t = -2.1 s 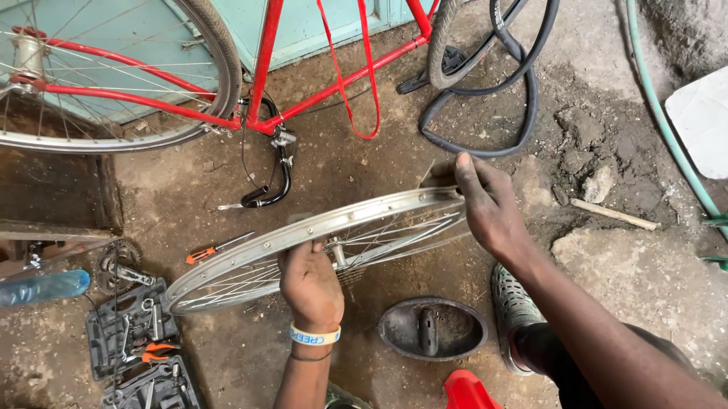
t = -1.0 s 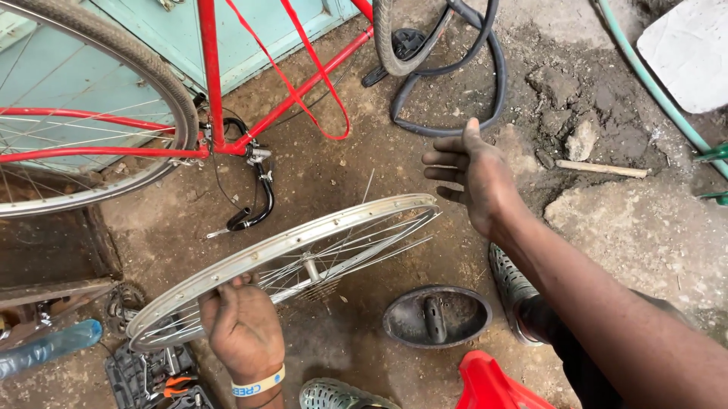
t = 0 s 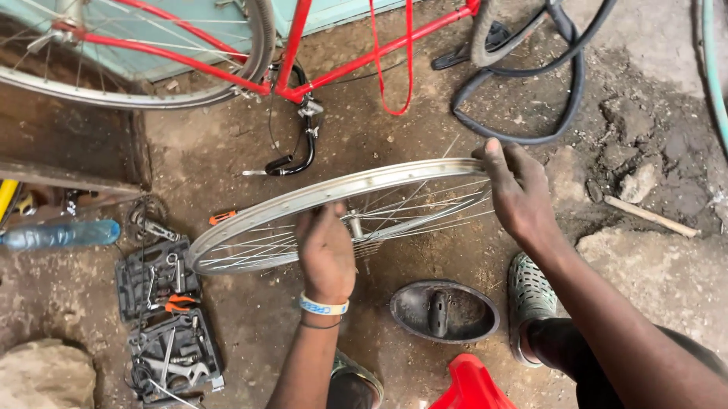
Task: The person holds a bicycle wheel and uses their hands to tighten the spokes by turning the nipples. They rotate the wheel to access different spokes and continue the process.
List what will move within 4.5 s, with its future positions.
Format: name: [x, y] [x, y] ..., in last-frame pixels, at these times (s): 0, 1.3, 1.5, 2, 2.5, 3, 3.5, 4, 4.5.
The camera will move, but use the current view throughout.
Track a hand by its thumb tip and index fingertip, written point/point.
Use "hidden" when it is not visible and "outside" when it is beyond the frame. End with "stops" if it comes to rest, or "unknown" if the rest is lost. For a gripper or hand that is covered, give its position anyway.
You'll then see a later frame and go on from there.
silver bicycle wheel without tire: [347, 218] [344, 229] [344, 228] [344, 229] [350, 227] [367, 223] [369, 222] [356, 229] [352, 218]
left hand: [328, 206]/[331, 201] [374, 208]/[378, 204] [381, 210]/[381, 202] [379, 202]/[385, 196] [383, 211]/[386, 199] [388, 206]/[390, 190] [384, 208]/[385, 208] [394, 215]/[397, 207] [372, 201]/[377, 194]
right hand: [486, 142]/[472, 154] [409, 215]/[421, 175] [409, 202]/[422, 172] [417, 202]/[428, 174] [416, 202]/[428, 174] [505, 128]/[482, 151] [501, 127]/[476, 154] [458, 161]/[441, 175] [479, 154]/[475, 154]

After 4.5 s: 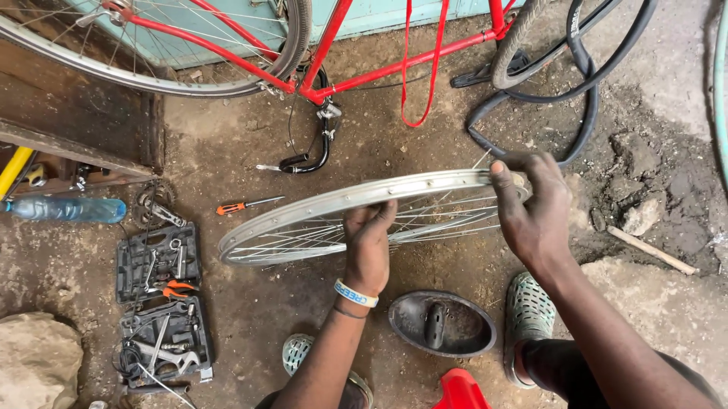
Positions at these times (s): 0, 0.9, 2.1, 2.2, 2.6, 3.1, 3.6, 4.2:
silver bicycle wheel without tire: [373, 216] [376, 245] [377, 243] [387, 240] [382, 248] [364, 273] [353, 278] [348, 277]
left hand: [396, 200]/[401, 194] [389, 247]/[394, 245] [380, 264]/[355, 247] [381, 272]/[367, 275] [393, 269]/[403, 259] [383, 304]/[386, 288] [348, 295]/[369, 292] [338, 291]/[354, 293]
right hand: [502, 166]/[497, 166] [441, 280]/[443, 272] [436, 245]/[448, 239] [438, 242]/[451, 234] [427, 273]/[429, 252] [418, 282]/[420, 276] [394, 304]/[383, 273] [407, 292]/[418, 299]

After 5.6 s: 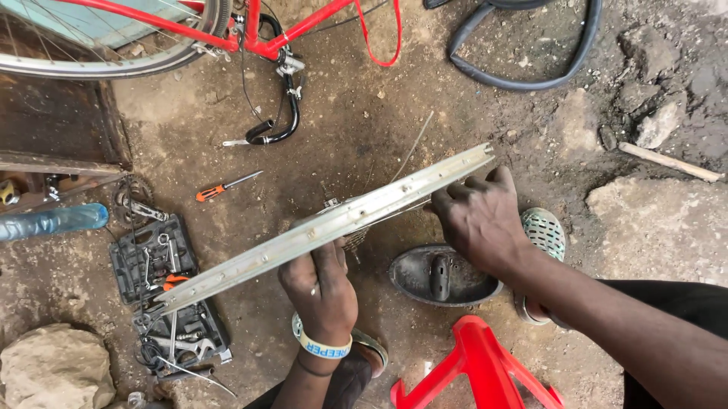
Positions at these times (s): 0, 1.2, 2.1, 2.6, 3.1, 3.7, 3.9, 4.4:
silver bicycle wheel without tire: [332, 227] [314, 207] [290, 205] [273, 199] [271, 206] [267, 204] [270, 207] [285, 226]
left hand: [323, 230]/[340, 233] [316, 207]/[338, 195] [351, 210]/[368, 197] [349, 215]/[362, 188] [356, 211]/[363, 196] [356, 205]/[364, 198] [362, 206]/[365, 203] [354, 203]/[361, 186]
right hand: [430, 198]/[417, 198] [412, 180]/[406, 173] [363, 216]/[348, 215] [360, 197]/[365, 197] [367, 185]/[369, 177] [369, 198]/[358, 203] [372, 194]/[365, 197] [381, 191]/[406, 191]

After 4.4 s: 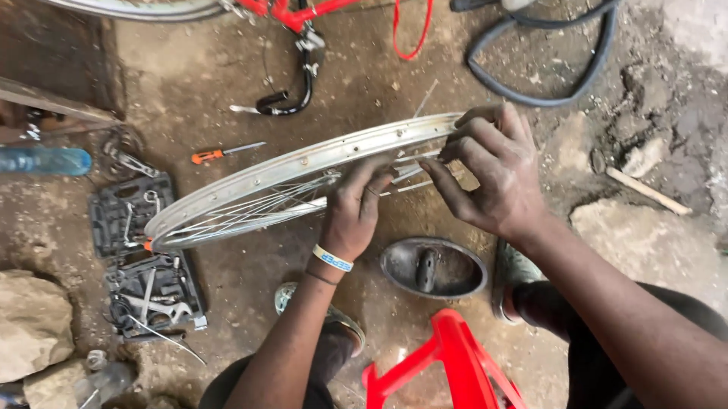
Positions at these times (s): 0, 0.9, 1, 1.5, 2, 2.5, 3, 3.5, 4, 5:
silver bicycle wheel without tire: [318, 182] [360, 227] [357, 227] [355, 213] [352, 212] [328, 231] [320, 225] [329, 182] [334, 168] [332, 164]
small metal spoke nipple: hidden hidden hidden hidden hidden hidden [420, 124] [459, 78] [469, 68] [436, 134]
left hand: [386, 171]/[393, 156] [410, 235]/[427, 223] [408, 228]/[424, 215] [413, 226]/[419, 206] [406, 223]/[415, 212] [404, 209]/[410, 194] [403, 214]/[411, 210] [406, 167]/[415, 164] [411, 151]/[429, 169] [421, 154]/[438, 153]
right hand: [425, 158]/[448, 162] [448, 256]/[452, 260] [444, 259]/[452, 259] [445, 263]/[449, 245] [441, 266]/[446, 267] [405, 286]/[393, 293] [410, 130]/[416, 123] [451, 80]/[459, 78] [464, 67]/[473, 68] [439, 130]/[440, 132]

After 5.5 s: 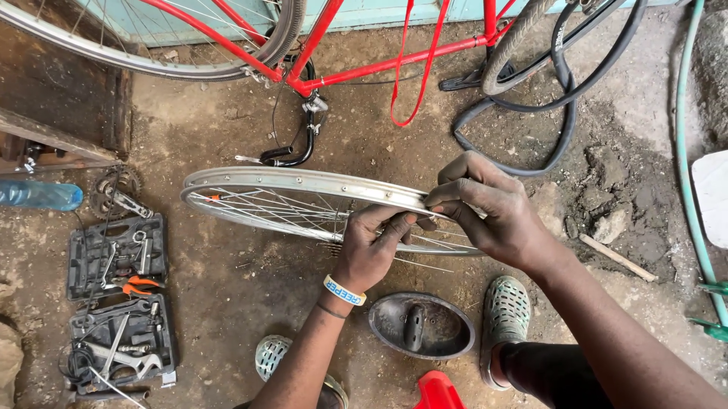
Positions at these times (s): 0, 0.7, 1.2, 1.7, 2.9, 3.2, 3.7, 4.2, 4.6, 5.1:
silver bicycle wheel without tire: [336, 210] [349, 212] [352, 212] [348, 212] [356, 210] [357, 211] [352, 215] [349, 223] [342, 232] [334, 235]
small metal spoke nipple: [427, 203] [442, 193] [434, 207] hidden hidden hidden hidden hidden hidden hidden
left hand: [410, 217]/[423, 204] [418, 224]/[427, 226] [418, 223]/[427, 229] [417, 223]/[427, 221] [425, 227]/[431, 222] [425, 223]/[425, 210] [419, 231]/[427, 223] [423, 230]/[434, 222] [420, 236]/[431, 223] [414, 235]/[431, 230]
right hand: [430, 203]/[425, 202] [447, 195]/[443, 190] [436, 204]/[431, 203] [438, 205]/[427, 209] [457, 208]/[443, 212] [455, 211]/[437, 216] [451, 215]/[433, 221] [459, 224]/[424, 229] [458, 226]/[411, 229] [446, 224]/[403, 231]

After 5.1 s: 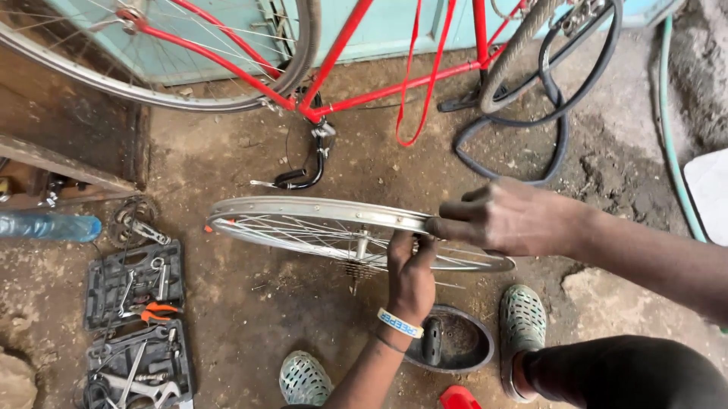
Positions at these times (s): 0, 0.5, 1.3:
silver bicycle wheel without tire: [359, 236] [339, 263] [380, 369]
left hand: [434, 232]/[449, 226] [423, 241]/[439, 239] [465, 372]/[462, 358]
right hand: [462, 220]/[423, 229] [450, 240]/[414, 244] outside

